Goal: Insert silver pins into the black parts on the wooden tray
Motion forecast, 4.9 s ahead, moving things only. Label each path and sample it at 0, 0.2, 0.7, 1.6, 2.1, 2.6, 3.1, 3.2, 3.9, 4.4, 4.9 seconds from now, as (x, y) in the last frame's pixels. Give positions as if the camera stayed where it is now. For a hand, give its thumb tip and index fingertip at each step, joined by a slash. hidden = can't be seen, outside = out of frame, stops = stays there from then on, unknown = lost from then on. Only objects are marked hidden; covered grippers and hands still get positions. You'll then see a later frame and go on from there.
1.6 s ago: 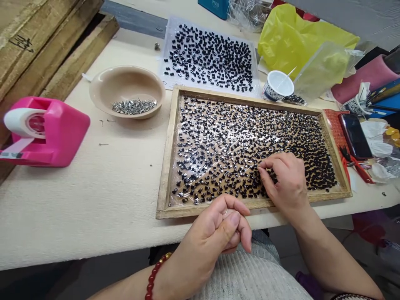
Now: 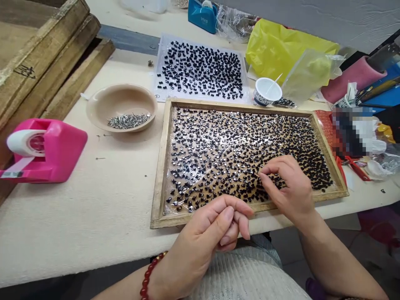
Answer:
silver pin: hidden hidden hidden (252, 236) (251, 236) (253, 172) (251, 172) (251, 172) hidden hidden hidden
silver pin: hidden hidden hidden hidden hidden hidden hidden hidden hidden (259, 207) (251, 179)
left hand: (236, 206)/(251, 215) (234, 203)/(241, 209) (238, 212)/(247, 229) (263, 237)/(246, 247) (254, 230)/(249, 240) (233, 210)/(238, 221) (244, 229)/(246, 256) (245, 225)/(251, 250) (245, 221)/(243, 239) (238, 214)/(252, 227) (241, 219)/(240, 238)
right hand: (264, 177)/(264, 179) (258, 169)/(258, 171) (257, 169)/(257, 172) (258, 236)/(257, 236) (258, 226)/(258, 227) (257, 172)/(257, 174) (256, 172)/(256, 174) (255, 172)/(255, 174) (256, 207)/(254, 203) (259, 204)/(261, 206) (256, 178)/(255, 181)

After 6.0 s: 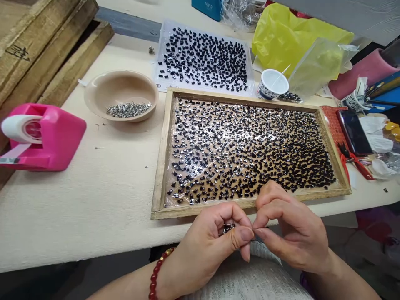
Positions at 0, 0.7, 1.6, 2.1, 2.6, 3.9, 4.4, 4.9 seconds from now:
handful of silver pins: (228, 228) hidden (225, 215) (226, 220) hidden (221, 250) (218, 240) (218, 239)
silver pin: (253, 230) (254, 178) hidden hidden hidden hidden hidden hidden
silver pin: hidden hidden (245, 219) (246, 226) (251, 186) hidden hidden hidden
silver pin: hidden hidden hidden hidden hidden hidden (257, 235) (244, 191)
left hand: (258, 228)/(250, 235) (247, 218)/(243, 241) (245, 210)/(244, 218) (248, 216)/(245, 217) (227, 204)/(234, 210) (261, 267)/(233, 270) (254, 247)/(241, 257) (239, 227)/(229, 254)
right hand: (258, 226)/(258, 227) (258, 177)/(258, 179) (246, 232)/(247, 229) (249, 229)/(247, 232) (258, 185)/(255, 186) (253, 254)/(241, 256) (257, 225)/(258, 227) (249, 191)/(248, 194)

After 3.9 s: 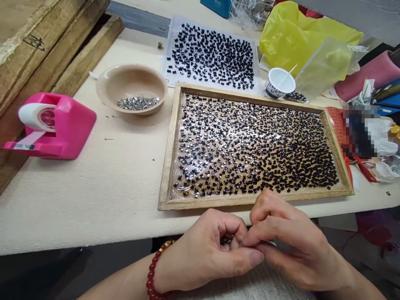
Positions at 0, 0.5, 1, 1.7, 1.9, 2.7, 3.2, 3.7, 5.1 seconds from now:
handful of silver pins: (226, 240) (224, 231) (224, 230) (224, 229) (222, 231) (225, 221) hidden hidden (224, 224)
silver pin: hidden (262, 227) (248, 187) (247, 186) (246, 186) hidden hidden hidden hidden
silver pin: hidden hidden hidden hidden hidden (251, 225) (253, 181) (251, 183) hidden
left hand: (266, 257)/(238, 259) (260, 237)/(245, 248) (244, 219)/(234, 244) (247, 226)/(237, 246) (250, 232)/(240, 245) (253, 228)/(246, 229) (242, 210)/(247, 217) (248, 223)/(251, 242) (257, 233)/(254, 243)
right hand: (258, 245)/(247, 246) (262, 218)/(262, 220) (253, 187)/(252, 190) (252, 185)/(252, 189) (250, 185)/(251, 188) (259, 215)/(259, 218) (258, 182)/(257, 185) (256, 182)/(256, 185) (259, 232)/(259, 234)

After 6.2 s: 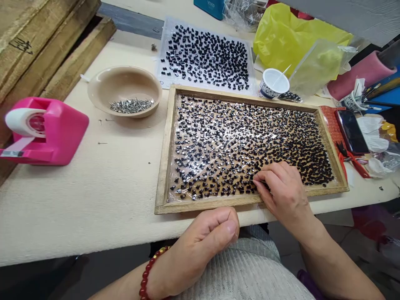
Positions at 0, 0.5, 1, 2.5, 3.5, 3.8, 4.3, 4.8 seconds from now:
silver pin: hidden (248, 227) (261, 218) hidden hidden hidden hidden hidden
left hand: (239, 219)/(226, 245) (249, 225)/(243, 236) (249, 223)/(240, 245) (247, 223)/(238, 236) (242, 217)/(244, 231) (238, 212)/(242, 226) (244, 218)/(237, 230) (256, 235)/(239, 234)
right hand: (256, 180)/(257, 182) (260, 201)/(259, 196) (264, 211)/(265, 215) (262, 201)/(261, 196) (265, 179)/(264, 181) (263, 179)/(263, 181) (266, 181)/(265, 180) (251, 238)/(250, 237)

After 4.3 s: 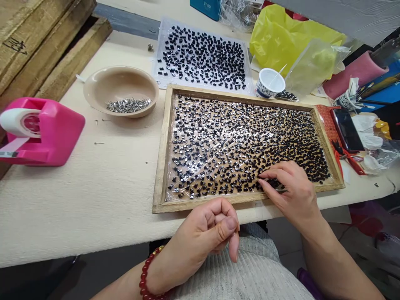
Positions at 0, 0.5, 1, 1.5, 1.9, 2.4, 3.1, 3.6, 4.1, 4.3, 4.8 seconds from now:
silver pin: hidden (245, 236) (260, 170) (257, 170) (256, 170) (256, 169) hidden hidden hidden hidden hidden
silver pin: hidden hidden hidden hidden hidden hidden (239, 231) (250, 227) (258, 164) (257, 164) hidden
left hand: (241, 215)/(234, 228) (252, 231)/(236, 231) (234, 202)/(240, 212) (247, 221)/(245, 233) (239, 212)/(232, 236) (235, 209)/(229, 239) (242, 218)/(235, 231) (254, 219)/(244, 225) (238, 204)/(240, 213) (245, 213)/(244, 233) (250, 226)/(231, 252)
right hand: (263, 180)/(262, 178) (248, 235)/(246, 234) (265, 170)/(264, 171) (262, 170)/(261, 171) (261, 170)/(261, 172) (260, 170)/(260, 172) (263, 173)/(262, 170) (256, 220)/(255, 225) (262, 164)/(261, 165) (262, 164)/(261, 166) (262, 173)/(260, 170)

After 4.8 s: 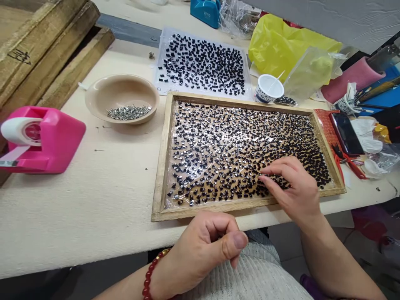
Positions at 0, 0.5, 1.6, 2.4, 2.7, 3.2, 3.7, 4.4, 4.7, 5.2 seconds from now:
handful of silver pins: hidden (225, 239) hidden (220, 222) (224, 217) (225, 230) (226, 245) hidden hidden hidden
silver pin: hidden (249, 247) (253, 157) hidden hidden hidden hidden hidden hidden hidden
silver pin: hidden hidden hidden hidden (252, 235) (249, 251) (258, 258) (257, 152) (257, 152) hidden
left hand: (250, 236)/(232, 263) (265, 253)/(240, 262) (247, 228)/(244, 251) (249, 233)/(244, 239) (255, 230)/(244, 235) (265, 259)/(242, 275) (263, 256)/(236, 271) (248, 232)/(240, 244) (239, 217)/(228, 255) (244, 221)/(234, 233)
right hand: (262, 179)/(261, 176) (251, 246)/(248, 246) (258, 157)/(256, 158) (255, 207)/(255, 201) (261, 246)/(257, 231) (254, 248)/(239, 253) (258, 263)/(255, 259) (260, 151)/(260, 154) (260, 151)/(260, 154) (261, 176)/(261, 174)

